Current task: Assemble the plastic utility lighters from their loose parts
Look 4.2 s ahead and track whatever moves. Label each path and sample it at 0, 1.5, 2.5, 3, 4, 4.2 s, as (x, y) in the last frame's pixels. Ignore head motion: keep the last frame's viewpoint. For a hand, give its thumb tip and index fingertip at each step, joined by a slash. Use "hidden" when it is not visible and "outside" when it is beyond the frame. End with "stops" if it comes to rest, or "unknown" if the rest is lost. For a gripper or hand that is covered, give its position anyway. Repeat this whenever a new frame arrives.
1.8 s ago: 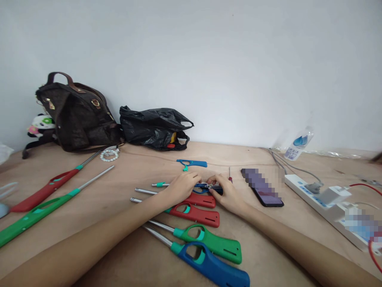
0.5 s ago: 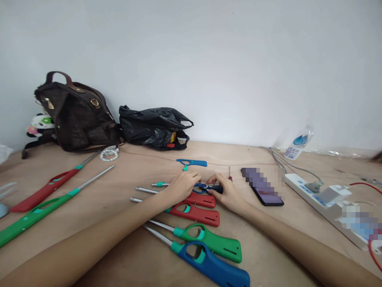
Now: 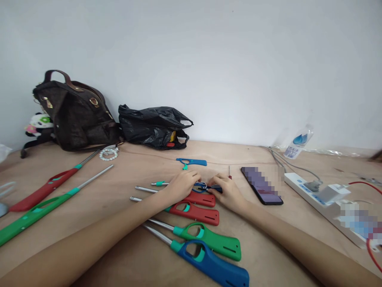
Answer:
left hand: (192, 181)/(198, 184) (193, 181)/(199, 184) (193, 181)/(199, 185) (194, 182)/(199, 184) (185, 170)/(189, 171) (185, 172)/(188, 173)

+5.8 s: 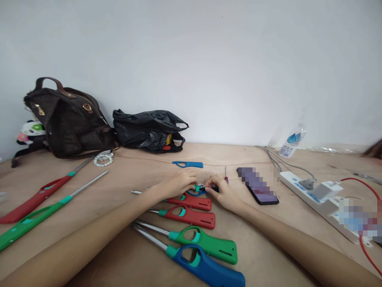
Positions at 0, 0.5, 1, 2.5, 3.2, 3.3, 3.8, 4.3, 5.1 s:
left hand: (194, 187)/(195, 188) (196, 186)/(196, 187) (195, 186)/(196, 189) (182, 192)/(194, 192) (186, 189)/(194, 184) (187, 189)/(194, 184) (187, 189)/(195, 184) (179, 186)/(189, 184) (181, 186)/(186, 188)
right hand: (207, 188)/(207, 190) (207, 189)/(207, 190) (207, 189)/(206, 190) (208, 194)/(203, 199) (207, 194)/(203, 199) (207, 193)/(202, 199) (208, 193)/(203, 198) (208, 192)/(205, 198) (204, 172)/(202, 175)

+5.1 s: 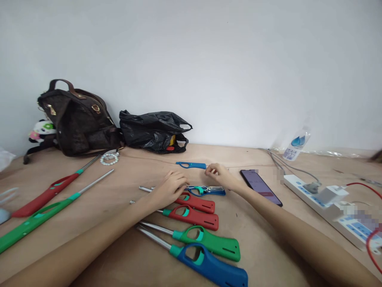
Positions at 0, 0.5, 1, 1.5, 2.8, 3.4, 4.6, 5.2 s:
blue utility lighter body with metal nozzle: (202, 191) (202, 191) (201, 192) (202, 191) (202, 191) (203, 189) (210, 190) (215, 186)
blue lighter shell half: (192, 165) (193, 165) (205, 185) (203, 189) (203, 190) (205, 189) hidden hidden
left hand: (185, 185)/(189, 188) (182, 184)/(188, 186) (184, 182)/(192, 177) (185, 186)/(191, 187) (184, 189)/(188, 192) (189, 186)/(190, 186) (199, 185)/(198, 189) (177, 177)/(179, 173)
right hand: (208, 173)/(205, 176) (203, 167)/(202, 167) (219, 189)/(211, 184) (218, 192)/(210, 186) (216, 193)/(210, 188) (218, 195)/(212, 189) (214, 195)/(213, 195) (216, 191)/(221, 192)

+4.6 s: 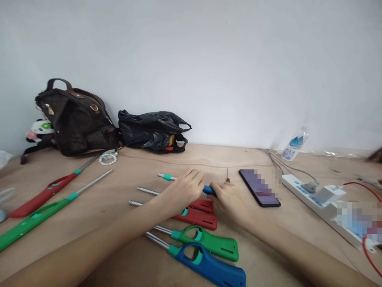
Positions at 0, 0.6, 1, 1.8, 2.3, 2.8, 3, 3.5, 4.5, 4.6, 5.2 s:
blue utility lighter body with metal nozzle: (208, 190) (214, 186) (205, 199) (203, 209) (204, 212) (214, 216) (214, 210) (209, 199) (212, 192) stops
left hand: (198, 185)/(197, 189) (176, 177)/(178, 173) (183, 194)/(184, 198) (188, 211)/(192, 205) (189, 211)/(192, 206) (193, 207)/(192, 208) (194, 200)/(192, 205) (193, 193)/(189, 201) (213, 189)/(217, 188) (217, 194)/(219, 191) (213, 196)/(216, 193)
right hand: (213, 195)/(212, 195) (215, 191)/(220, 192) (216, 199)/(214, 204) (215, 210)/(210, 215) (208, 219)/(209, 217) (210, 232)/(217, 228) (211, 229)/(220, 227) (210, 210)/(211, 209) (230, 192)/(224, 192) (236, 198)/(230, 202) (238, 217)/(239, 224)

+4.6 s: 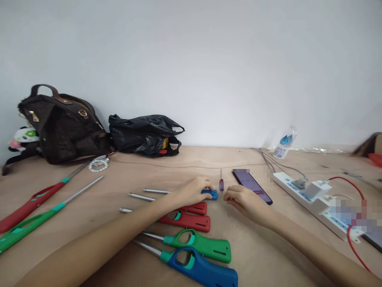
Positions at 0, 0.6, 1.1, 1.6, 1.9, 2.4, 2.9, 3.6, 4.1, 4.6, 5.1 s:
left hand: (211, 197)/(213, 193) (207, 198)/(210, 195) (208, 200)/(206, 197) (208, 200)/(207, 197) (207, 201)/(207, 196) (208, 200)/(208, 197) (208, 201)/(209, 197) (208, 200)/(209, 197) (207, 200)/(210, 198) (208, 200)/(207, 200) (209, 200)/(207, 200)
right hand: (229, 199)/(224, 204) (231, 218)/(233, 225) (216, 192)/(214, 195) (214, 194)/(216, 198) (214, 193)/(214, 197) (216, 193)/(214, 192) (214, 194)/(213, 195) (214, 192)/(214, 194) (222, 180)/(217, 181) (226, 172)/(225, 172) (224, 173)/(224, 174)

